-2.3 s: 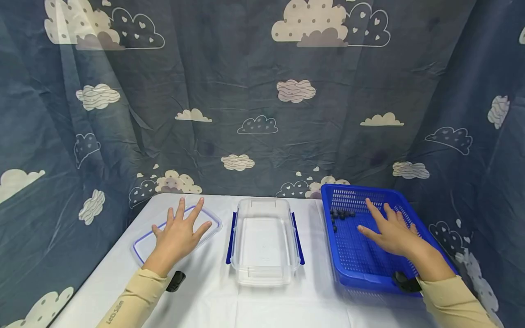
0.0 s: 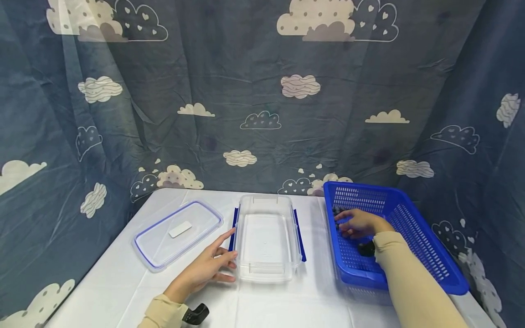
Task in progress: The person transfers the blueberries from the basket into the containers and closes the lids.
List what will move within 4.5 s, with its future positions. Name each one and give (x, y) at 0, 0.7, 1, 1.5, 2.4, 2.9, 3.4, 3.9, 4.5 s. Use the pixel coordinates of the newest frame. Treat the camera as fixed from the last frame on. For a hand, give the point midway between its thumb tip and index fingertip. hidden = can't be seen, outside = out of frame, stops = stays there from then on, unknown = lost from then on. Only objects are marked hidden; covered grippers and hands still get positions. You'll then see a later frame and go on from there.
dark blueberry: (338, 228) (338, 227) (339, 222) (346, 208) (317, 185) (282, 193) (267, 203) (260, 213) (257, 216)
right hand: (346, 223) (344, 226) (347, 223) (353, 208) (323, 187) (289, 194) (274, 204) (267, 212) (264, 213)

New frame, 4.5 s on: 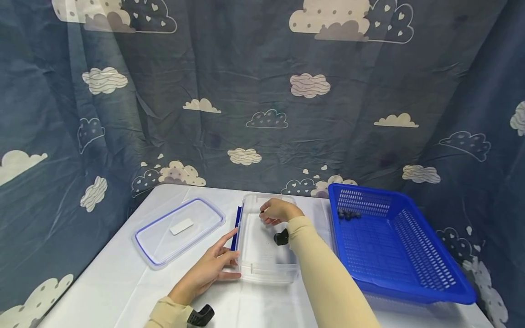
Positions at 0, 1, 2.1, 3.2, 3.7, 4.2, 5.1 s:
dark blueberry: (262, 216) (250, 215) stops
right hand: (268, 214) (284, 194) (331, 188) (351, 207) (351, 210) (348, 217) (346, 220)

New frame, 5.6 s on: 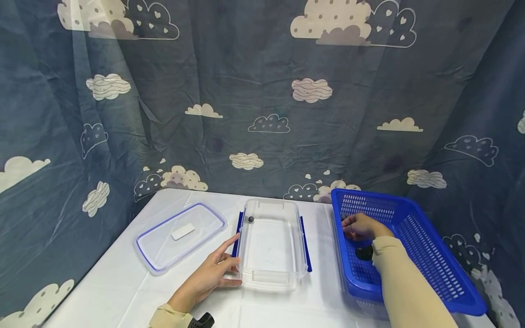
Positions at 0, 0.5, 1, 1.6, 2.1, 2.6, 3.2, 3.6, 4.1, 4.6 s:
dark blueberry: (344, 227) (344, 226) (344, 217) (346, 206) (341, 200) (324, 194) (294, 198) (279, 205) (269, 215) (265, 217)
right hand: (350, 228) (352, 227) (353, 218) (352, 208) (347, 200) (331, 195) (302, 198) (287, 205) (276, 213) (272, 217)

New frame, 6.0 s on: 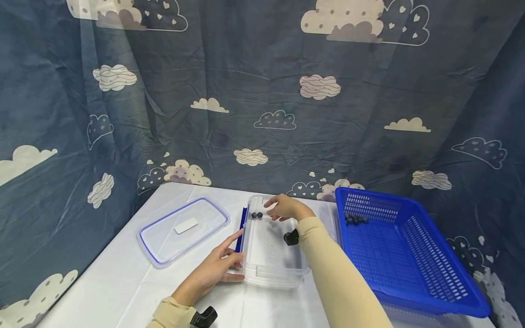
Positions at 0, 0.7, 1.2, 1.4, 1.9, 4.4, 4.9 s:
right hand: (273, 210) (291, 197) (308, 192) (318, 191) (346, 190) unknown

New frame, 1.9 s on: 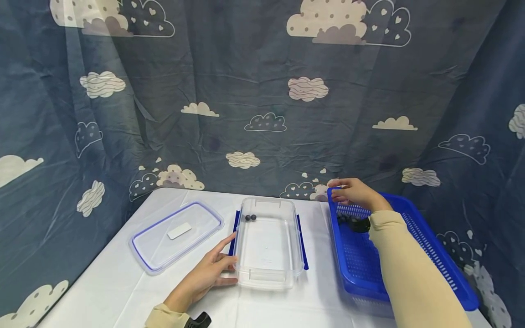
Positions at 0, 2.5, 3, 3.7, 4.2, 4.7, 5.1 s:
dark blueberry: hidden hidden hidden (357, 215) (348, 202) (333, 194) (318, 191)

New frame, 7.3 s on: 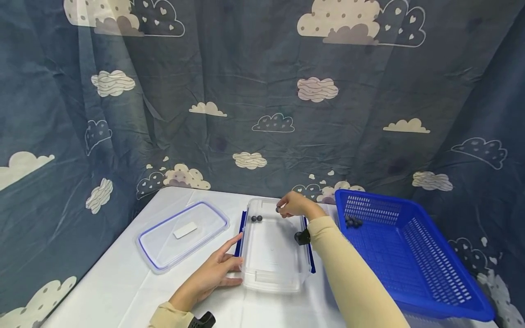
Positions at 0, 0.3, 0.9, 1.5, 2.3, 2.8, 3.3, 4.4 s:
dark blueberry: (278, 210) (273, 213) (272, 214) (269, 214) (260, 225) stops
right hand: (286, 209) (282, 213) (281, 214) (277, 214) (279, 210) (283, 206) (291, 199) (331, 192)

